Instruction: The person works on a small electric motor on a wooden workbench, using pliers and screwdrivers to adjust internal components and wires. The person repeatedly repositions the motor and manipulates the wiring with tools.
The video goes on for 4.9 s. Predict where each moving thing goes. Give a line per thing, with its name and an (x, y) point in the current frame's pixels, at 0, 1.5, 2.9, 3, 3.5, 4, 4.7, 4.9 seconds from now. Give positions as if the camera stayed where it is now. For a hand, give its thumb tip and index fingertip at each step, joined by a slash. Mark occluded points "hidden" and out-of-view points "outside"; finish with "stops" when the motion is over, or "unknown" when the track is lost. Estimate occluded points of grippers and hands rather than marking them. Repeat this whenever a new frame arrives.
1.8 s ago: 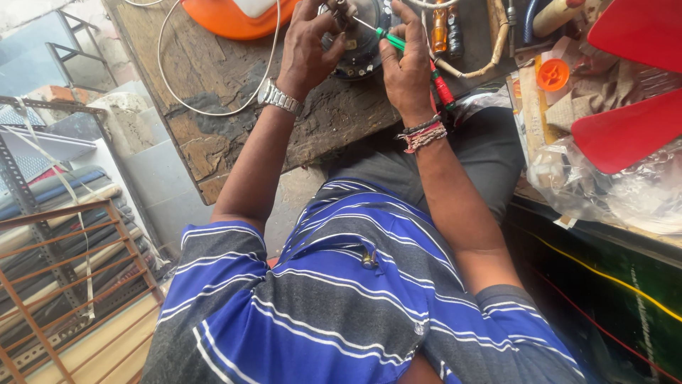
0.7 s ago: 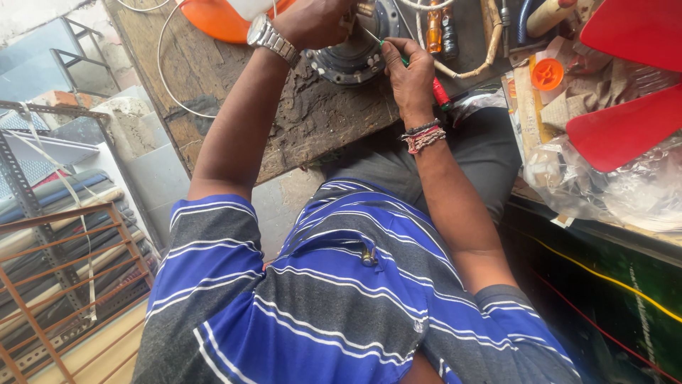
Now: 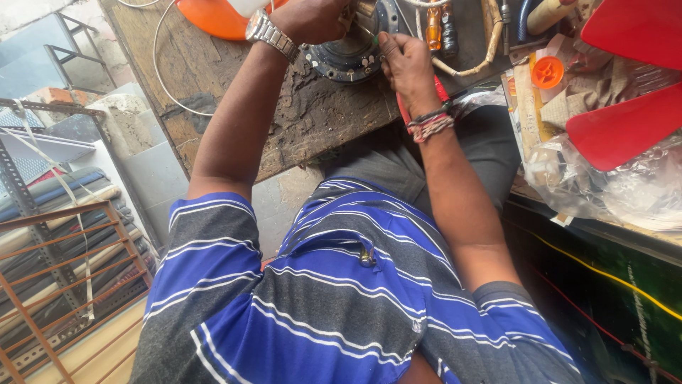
green-handled small screwdriver: (379, 38) (380, 22) (378, 24) (376, 23) (379, 29) stops
right hand: (380, 33)/(378, 52) (377, 26)/(388, 20) (381, 28)/(384, 24) (379, 20)/(382, 19) (385, 27)/(386, 24) (387, 19)/(388, 16) (376, 33)/(386, 15) (378, 33)/(386, 29)

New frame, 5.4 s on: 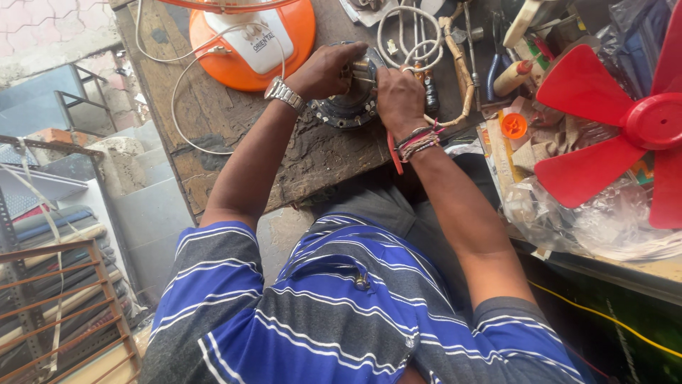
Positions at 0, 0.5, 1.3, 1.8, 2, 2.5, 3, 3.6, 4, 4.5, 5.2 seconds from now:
green-handled small screwdriver: (375, 82) (377, 83) (376, 85) (376, 84) (374, 82) (375, 86) (377, 87) (365, 95) (368, 101) (363, 86) (370, 95)
left hand: (345, 83)/(365, 43) (346, 85)/(365, 43) (345, 86)/(366, 44) (345, 84)/(364, 44) (345, 84)/(364, 44) (345, 83)/(364, 42) (344, 86)/(364, 43) (345, 81)/(374, 69) (342, 88)/(369, 64) (344, 84)/(371, 58) (341, 86)/(368, 58)
right hand: (375, 88)/(382, 77) (374, 86)/(380, 84) (370, 88)/(378, 70) (373, 85)/(380, 70) (377, 75)/(380, 71) (372, 88)/(380, 86) (370, 92)/(378, 83) (368, 93)/(355, 98) (365, 92)/(372, 85) (361, 90)/(371, 89) (356, 92)/(363, 88)

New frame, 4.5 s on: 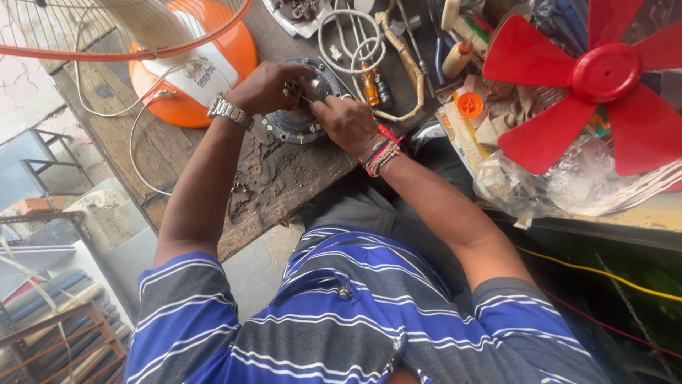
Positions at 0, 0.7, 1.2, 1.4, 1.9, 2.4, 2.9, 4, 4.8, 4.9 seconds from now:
green-handled small screwdriver: (312, 103) (321, 110) (310, 103) (323, 99) (336, 103) (360, 91) hidden (391, 82) stops
amber-handled long screwdriver: (368, 77) (368, 77) (368, 77) (368, 77) (368, 77) (368, 77) (368, 77) (396, 145) (356, 162) (355, 162)
round electric fan motor: (298, 103) (298, 105) (300, 106) (304, 103) (306, 110) (311, 111) (310, 110) (307, 114) stops
left hand: (297, 103)/(318, 74) (295, 106)/(314, 75) (297, 103)/(315, 76) (302, 100)/(321, 73) (302, 106)/(315, 74) (304, 101)/(306, 78) (302, 101)/(306, 72) (310, 114)/(301, 92) stops
right hand: (312, 107)/(322, 104) (308, 110)/(314, 105) (312, 110)/(316, 98) (323, 103)/(328, 100) (322, 106)/(332, 100) (365, 79)/(370, 80) (381, 89)/(388, 83) (419, 177)/(412, 153) (368, 170)/(365, 161) (367, 169)/(364, 160)

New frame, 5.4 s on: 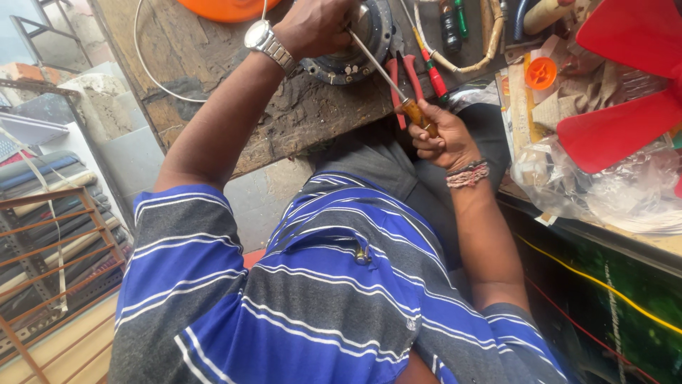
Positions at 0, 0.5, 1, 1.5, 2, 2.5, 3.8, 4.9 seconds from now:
amber-handled long screwdriver: (406, 102) (404, 101) (406, 102) (406, 103) (419, 89) (420, 90) (416, 95) (417, 95)
right hand: (425, 99)/(398, 109) (423, 103)/(405, 110) (422, 103)/(406, 110) (424, 104)/(408, 113) (422, 100)/(429, 84) (469, 92)/(455, 85) (453, 110)/(435, 106) (460, 105)/(440, 105)

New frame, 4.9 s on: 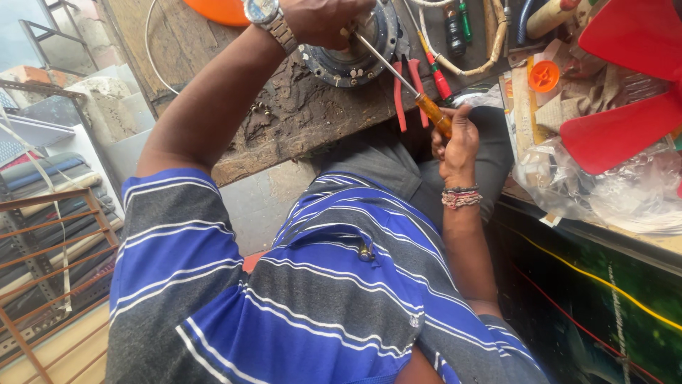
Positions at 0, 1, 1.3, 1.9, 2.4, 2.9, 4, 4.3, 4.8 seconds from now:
amber-handled long screwdriver: (420, 98) (423, 95) (428, 101) (464, 110) (447, 104) (423, 100) stops
left hand: (349, 42)/(361, 15) (357, 31)/(381, 20) (352, 37)/(364, 35) (358, 46)/(362, 41) (353, 30)/(359, 28) (349, 38)/(351, 25) stops
right hand: (462, 109)/(442, 109) (450, 114)/(453, 104) (465, 111)/(459, 111) (490, 131)/(488, 127) (475, 128)/(472, 118) (454, 120)/(448, 113) stops

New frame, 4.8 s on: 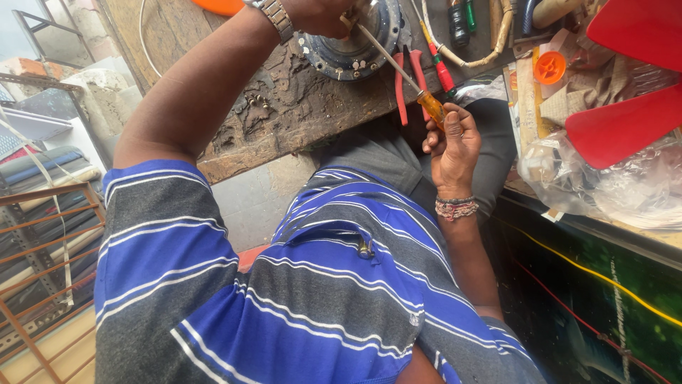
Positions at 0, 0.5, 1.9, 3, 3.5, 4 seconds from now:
right hand: (455, 114)/(446, 107) (463, 112)/(443, 108) (463, 110)/(438, 111) (462, 110)/(441, 108) (457, 102)/(453, 95) (456, 109)/(459, 99)

